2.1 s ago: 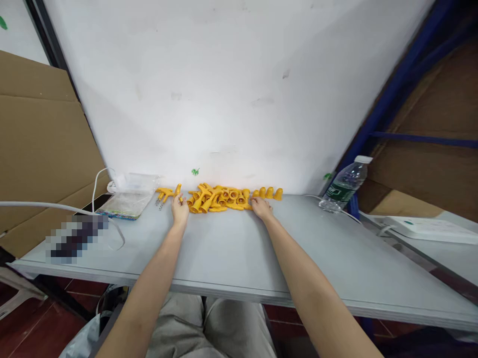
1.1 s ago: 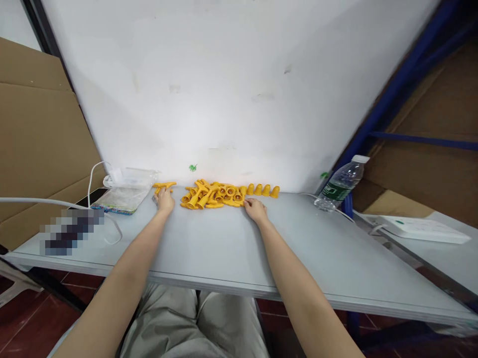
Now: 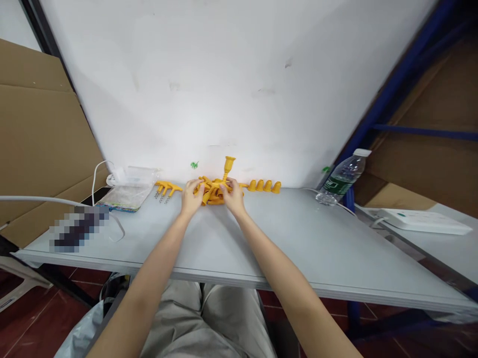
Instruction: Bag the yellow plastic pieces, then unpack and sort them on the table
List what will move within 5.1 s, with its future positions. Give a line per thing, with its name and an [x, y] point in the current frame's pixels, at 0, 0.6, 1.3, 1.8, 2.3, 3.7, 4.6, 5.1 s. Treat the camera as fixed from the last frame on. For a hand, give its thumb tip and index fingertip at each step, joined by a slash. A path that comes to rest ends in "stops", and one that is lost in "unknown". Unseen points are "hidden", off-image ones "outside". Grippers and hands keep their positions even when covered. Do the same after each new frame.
yellow T-handle corkscrew: [225, 179] [208, 198] [209, 197] [208, 197] [191, 193] hidden [181, 193] [181, 193]
yellow plastic cap: [229, 163] hidden hidden [220, 198] [249, 189] [253, 190] stops
left hand: [201, 186]/[204, 182] [198, 195]/[202, 189] [196, 194]/[199, 184] [196, 197]/[200, 187] [194, 193]/[193, 189] [180, 200]/[177, 187] unknown
right hand: [221, 185]/[224, 178] [205, 202]/[205, 188] [220, 193]/[219, 191] [217, 201]/[216, 195] [247, 193]/[249, 185] [250, 199]/[250, 195] [252, 199]/[253, 192] [253, 199]/[254, 193]

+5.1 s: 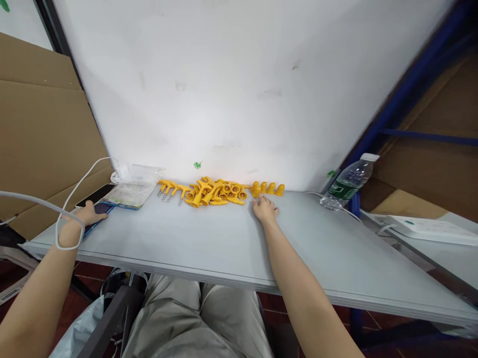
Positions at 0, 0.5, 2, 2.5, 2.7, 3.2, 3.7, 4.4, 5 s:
yellow T-handle corkscrew: hidden hidden hidden hidden hidden [207, 182] [204, 176] [174, 181] [176, 182]
left hand: [107, 211]/[93, 206] [157, 186]/[160, 184] [203, 193]/[205, 186] [204, 195]/[208, 188] [207, 195]/[209, 188] [199, 186]/[202, 182] [194, 179]/[197, 175] [173, 191]/[180, 186] [181, 192]/[178, 185]
right hand: [255, 200]/[257, 195] [246, 198]/[246, 190] [223, 196]/[217, 195] [223, 194]/[218, 192] [227, 191]/[221, 190] [218, 188]/[215, 185] [215, 177]/[210, 177] [269, 195]/[272, 195] [264, 198]/[268, 195]

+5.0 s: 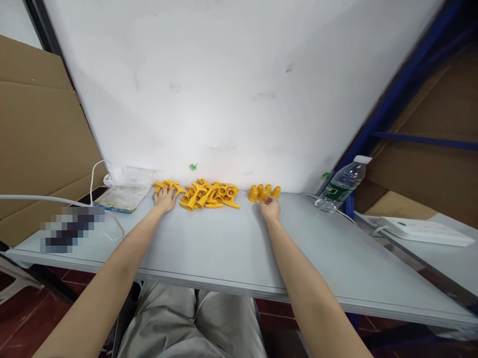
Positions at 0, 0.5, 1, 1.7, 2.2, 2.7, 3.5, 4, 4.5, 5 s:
yellow corkscrew with cap: hidden hidden hidden hidden [234, 187] [236, 192] [241, 202] stops
left hand: [176, 195]/[173, 188] [122, 205]/[106, 194] [96, 215]/[78, 208] [128, 189]/[124, 180] [195, 195]/[198, 187] [198, 197]/[196, 184] [195, 196]/[197, 189] [195, 199]/[198, 193] stops
right hand: [260, 200]/[264, 198] [262, 202]/[263, 199] [263, 201]/[264, 199] [231, 194]/[232, 187] [230, 194]/[234, 192] [227, 195]/[227, 193] [210, 199]/[205, 194] stops

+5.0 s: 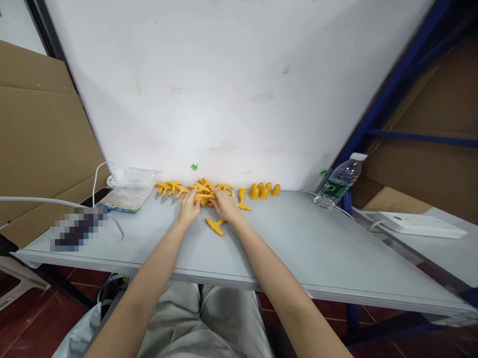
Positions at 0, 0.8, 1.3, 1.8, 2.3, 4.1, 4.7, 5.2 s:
yellow T-handle corkscrew: [202, 197] [203, 196] [200, 195] [187, 190] [175, 186] [174, 182] [164, 178] [166, 184]
yellow plastic cap: hidden hidden hidden [252, 183] [272, 196] [270, 192] stops
right hand: [213, 198]/[209, 192] [213, 197]/[210, 193] [214, 197]/[208, 193] [249, 184]/[253, 179] [270, 196]/[272, 195] [260, 200]/[263, 196] [260, 201]/[254, 194] [246, 201]/[241, 196]

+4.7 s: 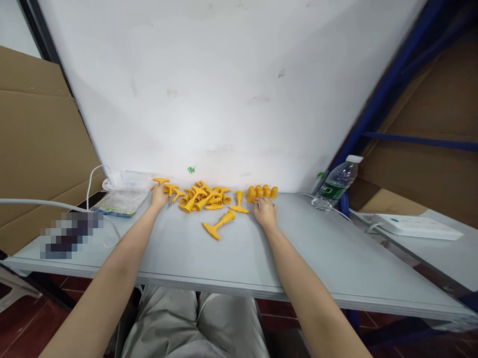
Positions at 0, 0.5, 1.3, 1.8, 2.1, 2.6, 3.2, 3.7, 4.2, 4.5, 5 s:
yellow corkscrew with cap: [218, 226] [218, 226] [213, 225] [209, 199] [203, 204] stops
yellow T-handle corkscrew: [161, 181] [162, 187] [159, 191] stops
left hand: [166, 192]/[169, 183] [173, 196]/[168, 190] [173, 189]/[174, 181] [199, 199]/[202, 190] [193, 203]/[196, 196] [196, 206]/[195, 197] [196, 206]/[197, 198] [197, 207]/[198, 199] stops
right hand: [257, 204]/[251, 197] [243, 204]/[238, 199] [228, 219]/[218, 213] [220, 196]/[215, 188] [213, 205]/[211, 195] [218, 204]/[213, 197] [215, 205]/[212, 200] [216, 204]/[213, 201] [217, 205]/[211, 198] [217, 205]/[212, 200] [216, 206]/[211, 202]

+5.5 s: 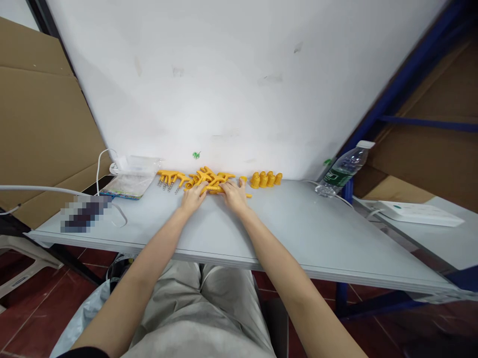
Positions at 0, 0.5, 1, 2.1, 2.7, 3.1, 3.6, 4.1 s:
yellow corkscrew with cap: [211, 186] [211, 186] [210, 186] [210, 185] [211, 185] [194, 184] [190, 183] [187, 178]
yellow plastic cap: hidden hidden hidden hidden [228, 186] [243, 180] [279, 187] [276, 186]
left hand: [205, 191]/[207, 183] [205, 191]/[205, 184] [204, 191]/[205, 184] [203, 190]/[203, 183] [202, 188]/[201, 181] [198, 185]/[196, 180] [195, 183]/[195, 181] [189, 180]/[189, 178]
right hand: [220, 190]/[216, 187] [219, 190]/[218, 184] [221, 189]/[217, 185] [222, 189]/[219, 185] [225, 187]/[225, 184] [242, 180]/[243, 177] [275, 191]/[278, 190] [274, 193]/[274, 191]

